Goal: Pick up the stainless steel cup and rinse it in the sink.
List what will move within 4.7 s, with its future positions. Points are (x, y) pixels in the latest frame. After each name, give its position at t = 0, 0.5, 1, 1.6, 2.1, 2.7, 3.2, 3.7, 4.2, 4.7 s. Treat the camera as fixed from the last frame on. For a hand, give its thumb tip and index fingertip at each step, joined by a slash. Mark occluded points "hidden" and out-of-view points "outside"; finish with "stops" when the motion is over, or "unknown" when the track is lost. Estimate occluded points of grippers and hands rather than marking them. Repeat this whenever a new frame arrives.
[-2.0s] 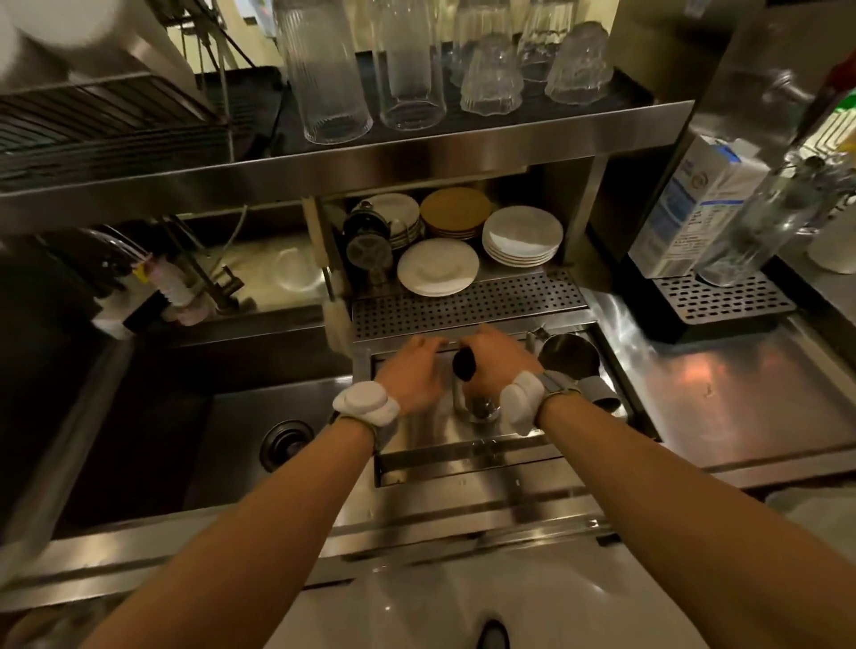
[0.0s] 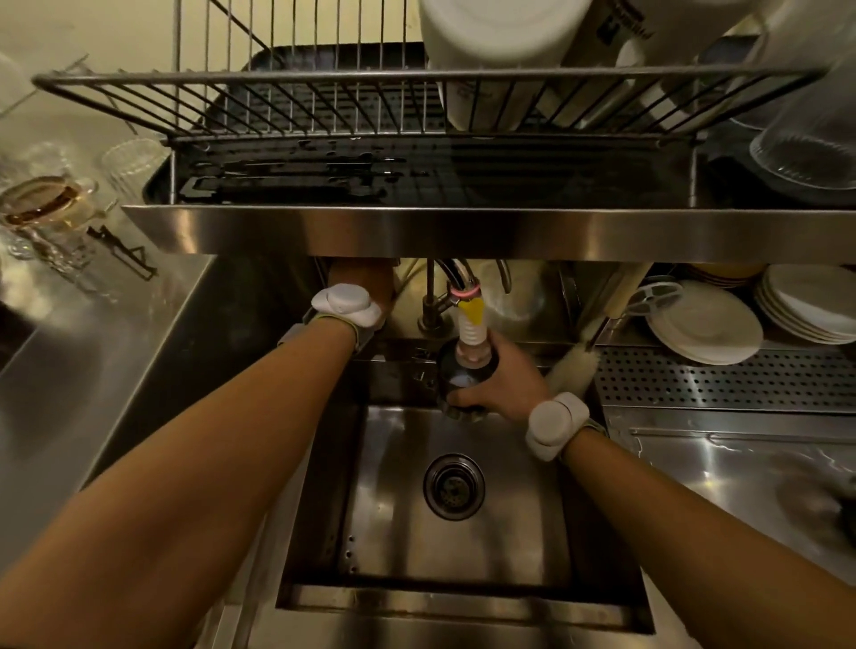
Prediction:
stainless steel cup: (465, 379) (476, 386) (475, 393) (479, 394) (479, 395) (477, 395) (481, 399) (466, 395) (431, 397) (409, 384)
right hand: (449, 399)/(459, 346) (455, 406)/(464, 343) (456, 407)/(468, 344) (463, 408)/(472, 352) (464, 407)/(469, 352) (462, 412)/(468, 354) (465, 412)/(470, 356) (455, 411)/(463, 353) (479, 431)/(495, 360) (485, 425)/(498, 362)

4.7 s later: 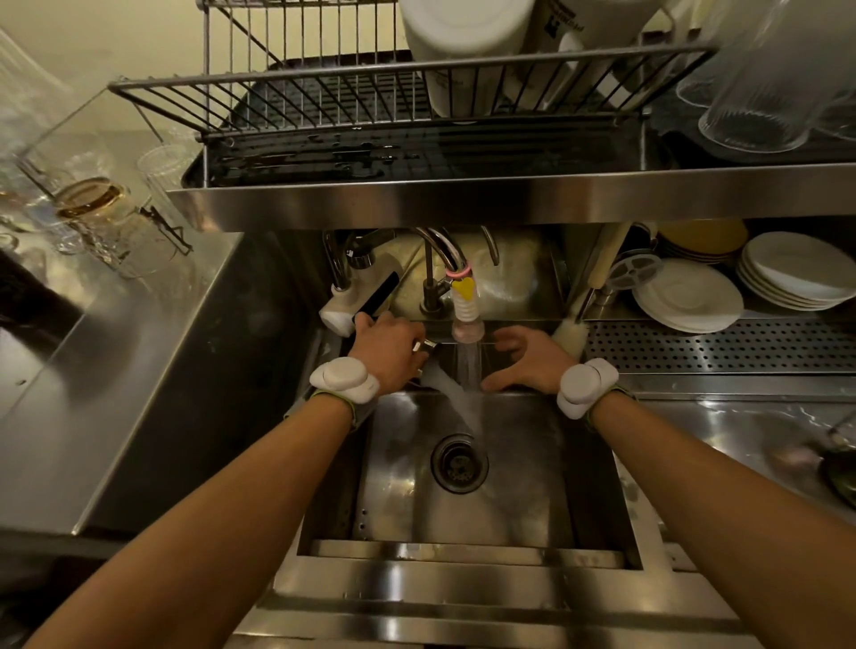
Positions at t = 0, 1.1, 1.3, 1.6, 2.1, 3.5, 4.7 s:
stainless steel cup: (412, 353) (466, 361) (473, 353) (468, 354) (472, 347) (423, 355) (471, 364)
left hand: (427, 344)/(420, 341) (395, 321)/(405, 342) (404, 329)/(409, 350) (405, 330)/(411, 347) (403, 335)/(407, 354) (433, 341)/(427, 341) (427, 334)/(434, 347)
right hand: (482, 387)/(494, 334) (456, 376)/(471, 319) (462, 370)/(475, 315) (458, 370)/(471, 316) (460, 358)/(473, 304) (475, 380)/(490, 324) (464, 377)/(479, 322)

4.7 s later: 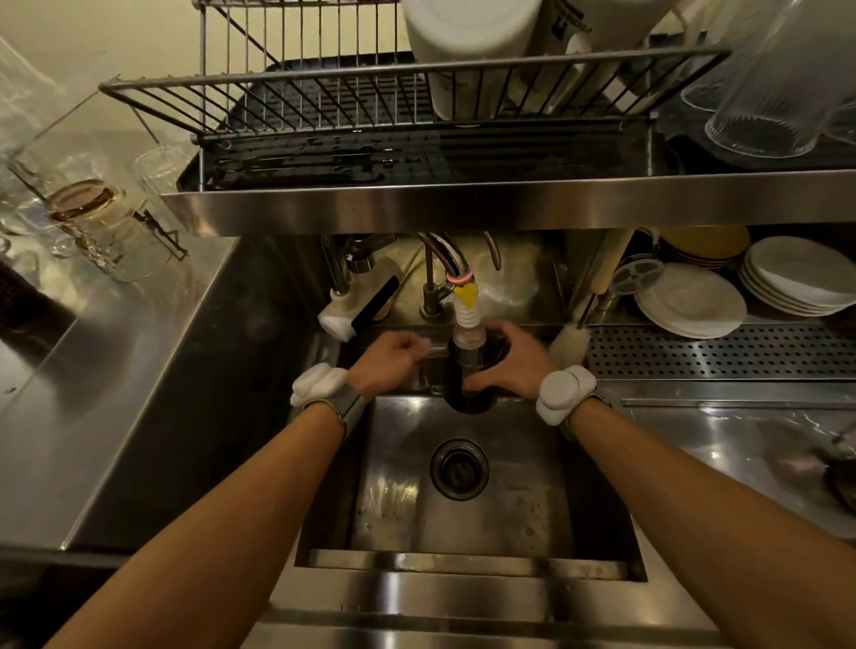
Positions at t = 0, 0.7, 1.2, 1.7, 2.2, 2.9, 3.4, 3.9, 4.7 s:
stainless steel cup: (472, 371) (469, 357) (476, 356) (476, 362) (473, 369) (430, 367) (412, 345) (445, 380) (473, 350)
left hand: (428, 339)/(435, 353) (404, 323)/(406, 343) (400, 329)/(403, 347) (399, 327)/(401, 346) (405, 324)/(409, 345) (431, 354)/(422, 363) (423, 348)/(412, 347) (431, 354)/(434, 365) (400, 331)/(400, 354)
right hand: (466, 384)/(480, 327) (460, 378)/(468, 317) (466, 372)/(470, 310) (467, 376)/(468, 317) (469, 382)/(469, 327) (485, 412)/(494, 344) (483, 401)/(491, 342) (478, 405)/(491, 336) (457, 374)/(469, 326)

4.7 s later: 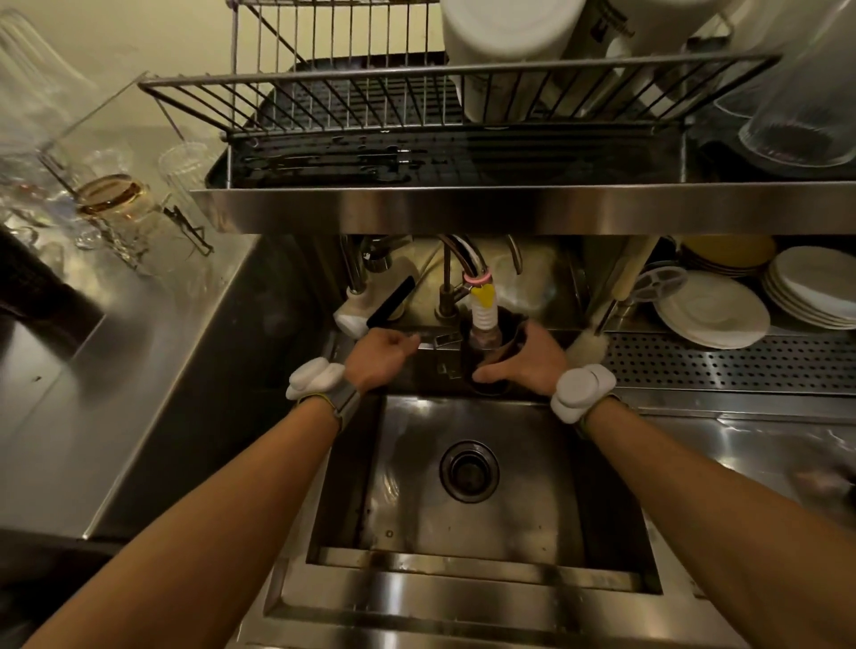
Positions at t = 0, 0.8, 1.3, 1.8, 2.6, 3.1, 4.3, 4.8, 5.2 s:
stainless steel cup: (490, 353) (491, 351) (493, 352) (485, 368) (437, 343) (436, 334) (484, 366) (484, 366) (448, 377)
left hand: (417, 333)/(415, 356) (415, 332)/(415, 354) (416, 331)/(415, 357) (457, 343)/(457, 364) (454, 355)/(444, 347) (450, 354)/(440, 355) (424, 325)/(431, 354) (454, 341)/(451, 367) (451, 361)/(441, 362)
right hand: (473, 377)/(486, 329) (474, 377)/(481, 332) (478, 377)/(487, 333) (467, 390)/(478, 338) (489, 405)/(509, 354) (490, 398)/(511, 352) (475, 378)/(490, 316) (471, 381)/(497, 324) (492, 409)/(512, 348)

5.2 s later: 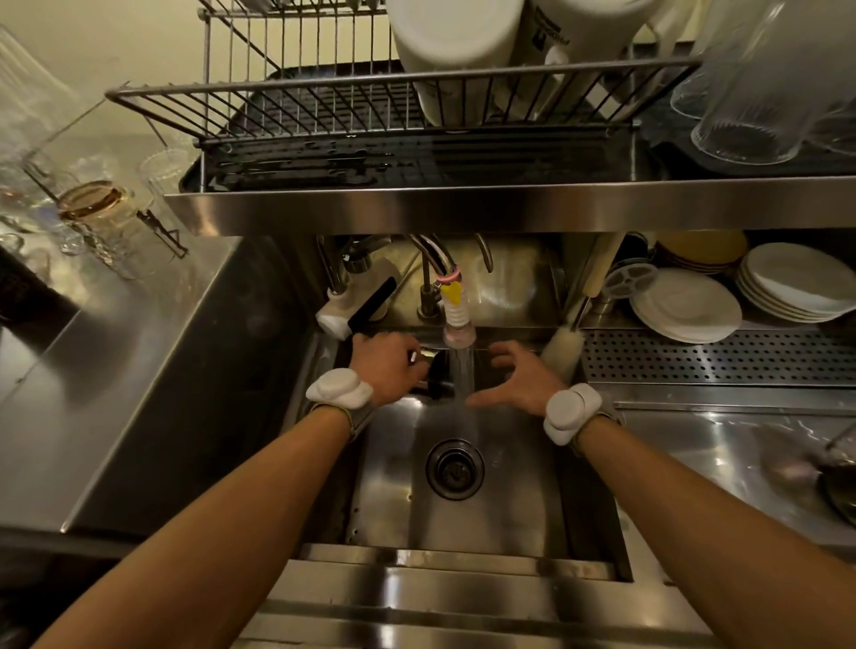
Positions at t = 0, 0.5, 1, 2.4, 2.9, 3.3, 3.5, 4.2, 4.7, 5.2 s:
stainless steel cup: (425, 373) (417, 327) (443, 394) (453, 372) (454, 390) (464, 383) (456, 372) (454, 394) (456, 389) (465, 384)
left hand: (427, 358)/(418, 360) (423, 353)/(418, 353) (432, 350)/(430, 381) (428, 362)/(434, 372) (400, 366)/(410, 382) (408, 370)/(417, 396) (412, 368)/(415, 393) (411, 372)/(416, 385) (433, 376)/(439, 387) (423, 354)/(437, 370)
right hand: (467, 404)/(489, 345) (464, 396)/(487, 347) (455, 396)/(485, 352) (446, 378)/(458, 359) (452, 416)/(472, 368) (456, 407)/(484, 361) (444, 383)/(480, 357) (450, 417)/(476, 370) (462, 391)/(471, 385) (454, 378)/(480, 376)

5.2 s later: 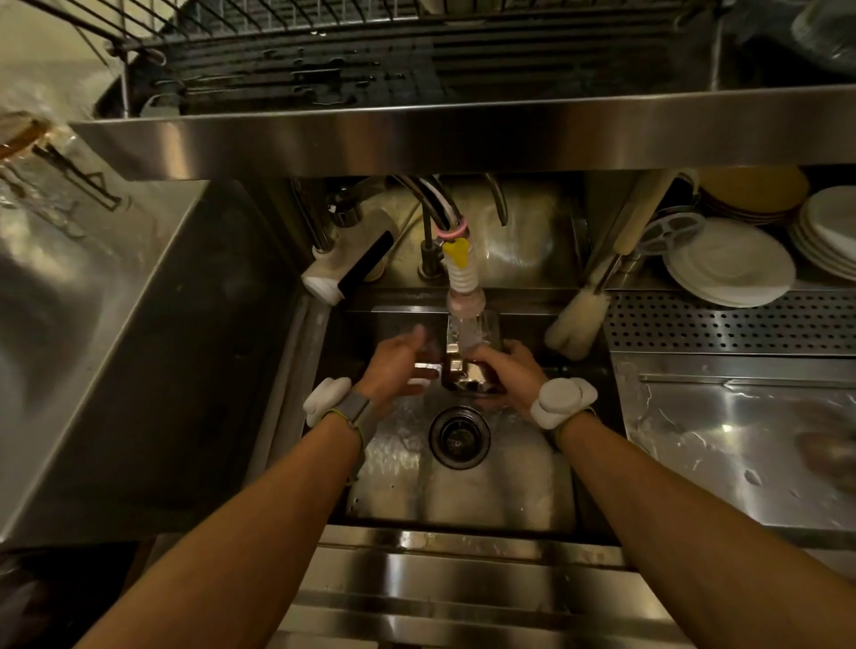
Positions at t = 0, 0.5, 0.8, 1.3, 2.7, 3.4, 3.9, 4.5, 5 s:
stainless steel cup: (471, 355) (464, 357) (453, 351) (469, 364) (474, 357) (448, 353) (470, 355) (474, 358) (469, 354)
left hand: (424, 322)/(439, 338) (456, 330)/(457, 347) (451, 339)/(450, 360) (426, 338)/(429, 354) (474, 340)/(484, 354) (468, 330)/(457, 349) (398, 312)/(416, 343) (458, 324)/(465, 347) (441, 326)/(458, 353)
right hand: (459, 349)/(489, 344) (461, 343)/(468, 345) (479, 332)/(471, 337) (481, 336)/(456, 344) (505, 309)/(490, 302) (471, 328)/(465, 339) (440, 361)/(478, 336) (486, 317)/(468, 345) (439, 390)/(476, 324)

